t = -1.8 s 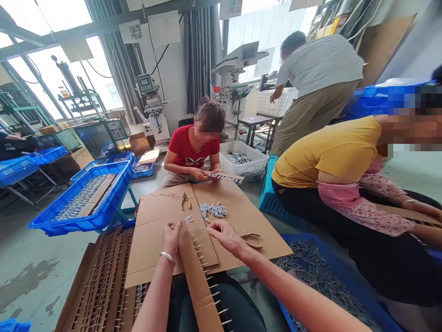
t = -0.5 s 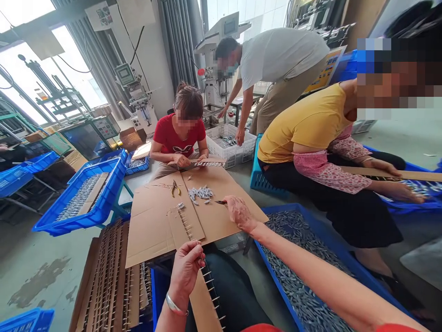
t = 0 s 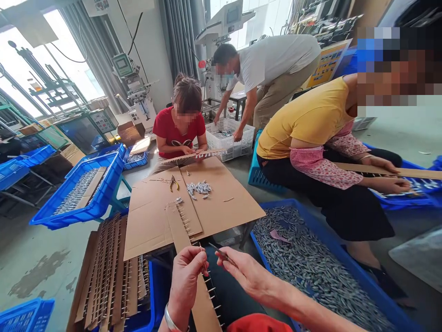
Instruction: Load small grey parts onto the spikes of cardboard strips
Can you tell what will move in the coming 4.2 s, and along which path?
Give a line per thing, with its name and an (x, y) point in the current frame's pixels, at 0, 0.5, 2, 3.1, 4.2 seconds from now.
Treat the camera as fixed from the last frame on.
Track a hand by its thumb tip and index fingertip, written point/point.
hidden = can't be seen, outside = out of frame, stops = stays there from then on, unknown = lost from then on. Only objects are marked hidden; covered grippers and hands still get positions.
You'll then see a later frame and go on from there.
brown-handled pliers: (222, 255) (220, 262) (232, 280) (220, 272) (222, 281)
thin wooden spike: (201, 245) (209, 257) (214, 266) (207, 267) (210, 271)
left hand: (206, 253)/(205, 252) (214, 261)/(213, 263) (218, 273)/(219, 280) (210, 271)/(212, 280) (215, 275)/(215, 286)
right hand: (222, 264)/(215, 261) (232, 273)/(214, 257) (229, 287)/(227, 301) (232, 284)/(216, 271) (232, 292)/(218, 288)

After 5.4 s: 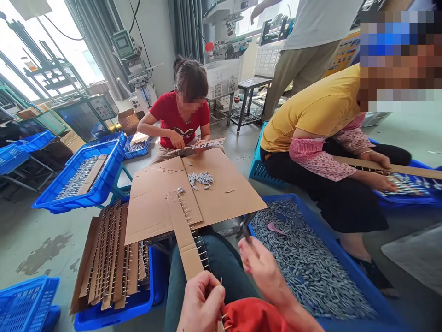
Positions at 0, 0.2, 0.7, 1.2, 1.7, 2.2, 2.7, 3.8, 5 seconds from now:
long cardboard strip with spikes: (193, 265) (193, 265) (193, 265) (193, 265) (193, 265) (183, 238) (182, 232) (180, 232) (178, 230)
brown-handled pliers: (247, 236) (247, 239) (237, 233) (228, 200) (231, 203) stops
thin wooden spike: (221, 282) (212, 269) (217, 238) (211, 209) (200, 210) (182, 194) (178, 193) (175, 194) (174, 195)
left hand: (223, 276)/(218, 291) (218, 273)/(215, 283) (221, 236)/(219, 236) (215, 210)/(210, 207) (206, 211)/(200, 214) (174, 198)/(166, 195) (172, 197)/(169, 196) stops
right hand: (237, 247)/(236, 259) (242, 239)/(242, 248) (235, 236)/(233, 243) (231, 207)/(230, 204) (200, 207)/(202, 212) (189, 196)/(187, 200) (188, 196)/(185, 200) (184, 195)/(182, 198) (184, 197)/(180, 201)

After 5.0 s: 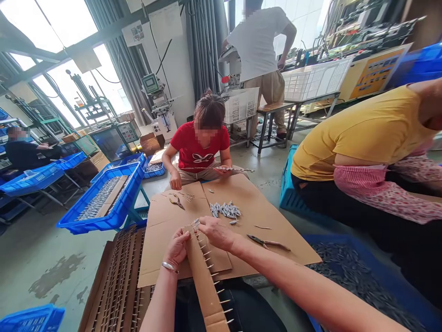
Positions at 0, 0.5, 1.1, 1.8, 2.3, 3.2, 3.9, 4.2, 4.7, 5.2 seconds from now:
small grey part: hidden hidden hidden (229, 216) (209, 228) (203, 229) (204, 229) stops
small grey part: hidden hidden hidden hidden hidden hidden hidden hidden (226, 213) (211, 232)
left hand: (191, 233)/(190, 230) (192, 233)/(191, 231) (193, 233)/(192, 232) (195, 231)/(195, 228) (197, 233)/(199, 230) (199, 232)/(200, 229) (202, 233)/(202, 230) (199, 231)/(200, 231) (198, 236)/(200, 234) (200, 238)/(201, 235)
right hand: (206, 230)/(202, 234) (205, 231)/(201, 235) (205, 229)/(204, 234) (233, 220)/(229, 224) (209, 223)/(211, 226) (203, 224)/(207, 229) (202, 223)/(205, 232) (220, 217)/(219, 218) (228, 220)/(222, 219) (210, 233)/(211, 227)

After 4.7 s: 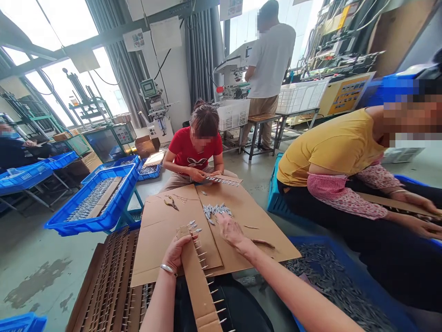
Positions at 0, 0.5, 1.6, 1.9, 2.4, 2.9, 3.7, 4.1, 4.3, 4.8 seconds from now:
long cardboard strip with spikes: (196, 281) (198, 286) (198, 285) (198, 285) (198, 285) (198, 287) (199, 291) stops
small grey part: (218, 215) (204, 232) (202, 234) stops
small grey part: hidden hidden hidden hidden hidden (211, 217) (206, 241) stops
left hand: (192, 236)/(194, 235) (193, 237)/(195, 235) (193, 237)/(195, 234) (196, 238)/(197, 234) (196, 238)/(196, 234) (193, 240)/(195, 238) (195, 245)/(197, 241) (194, 244)/(196, 239) (194, 245)/(196, 239) (199, 244)/(199, 237)
right hand: (220, 221)/(214, 221) (203, 232)/(204, 228) (199, 232)/(202, 233) (198, 233)/(201, 237) (196, 235)/(200, 238) (210, 221)/(210, 221) (206, 241)/(204, 244) stops

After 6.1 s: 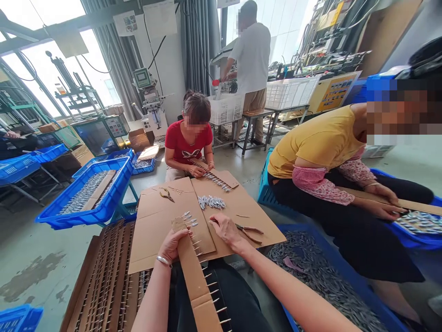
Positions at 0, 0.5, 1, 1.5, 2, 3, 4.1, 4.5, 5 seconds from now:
long cardboard strip with spikes: (194, 276) (194, 277) (196, 277) (196, 277) (194, 281) (206, 315) stops
brown-handled pliers: (249, 231) (249, 231) (249, 231) (249, 231) (249, 231) (242, 228) outside stops
thin wooden spike: (196, 243) (196, 243) (197, 238) (200, 236) (214, 229) (213, 286) (217, 325) (218, 328) (219, 328)
left hand: (188, 230)/(188, 228) (186, 225)/(189, 228) (191, 230)/(192, 227) (190, 230)/(191, 227) (187, 226)/(179, 222) (211, 283)/(209, 284) (219, 330)/(219, 325) (221, 331)/(220, 326) outside/(222, 329)
right hand: (212, 221)/(209, 222) (191, 229)/(198, 239) (196, 235)/(197, 237) (200, 232)/(203, 235) (221, 229)/(223, 235) (244, 232)/(244, 228) outside outside/(219, 328) outside/(224, 328)

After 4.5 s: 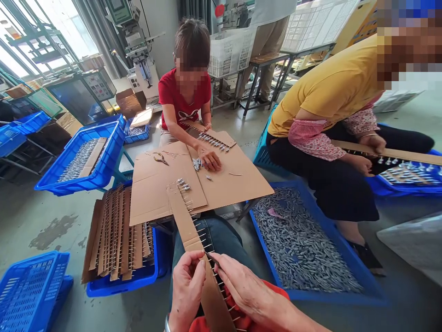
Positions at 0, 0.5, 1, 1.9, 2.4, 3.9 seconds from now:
brown-handled pliers: (213, 261) (213, 259) (213, 265) (243, 244) (220, 266) (219, 268)
thin wooden spike: (204, 257) (205, 258) (208, 261) (209, 267) (213, 264) (211, 262)
left hand: (206, 260)/(206, 256) (204, 262)/(207, 258) (208, 260)/(209, 266) (212, 266)/(213, 274) stops
right hand: (220, 272)/(205, 258) (229, 279)/(210, 257) (222, 279)/(218, 284) (237, 244)/(232, 250) (233, 284)/(217, 269) (231, 283)/(219, 283)

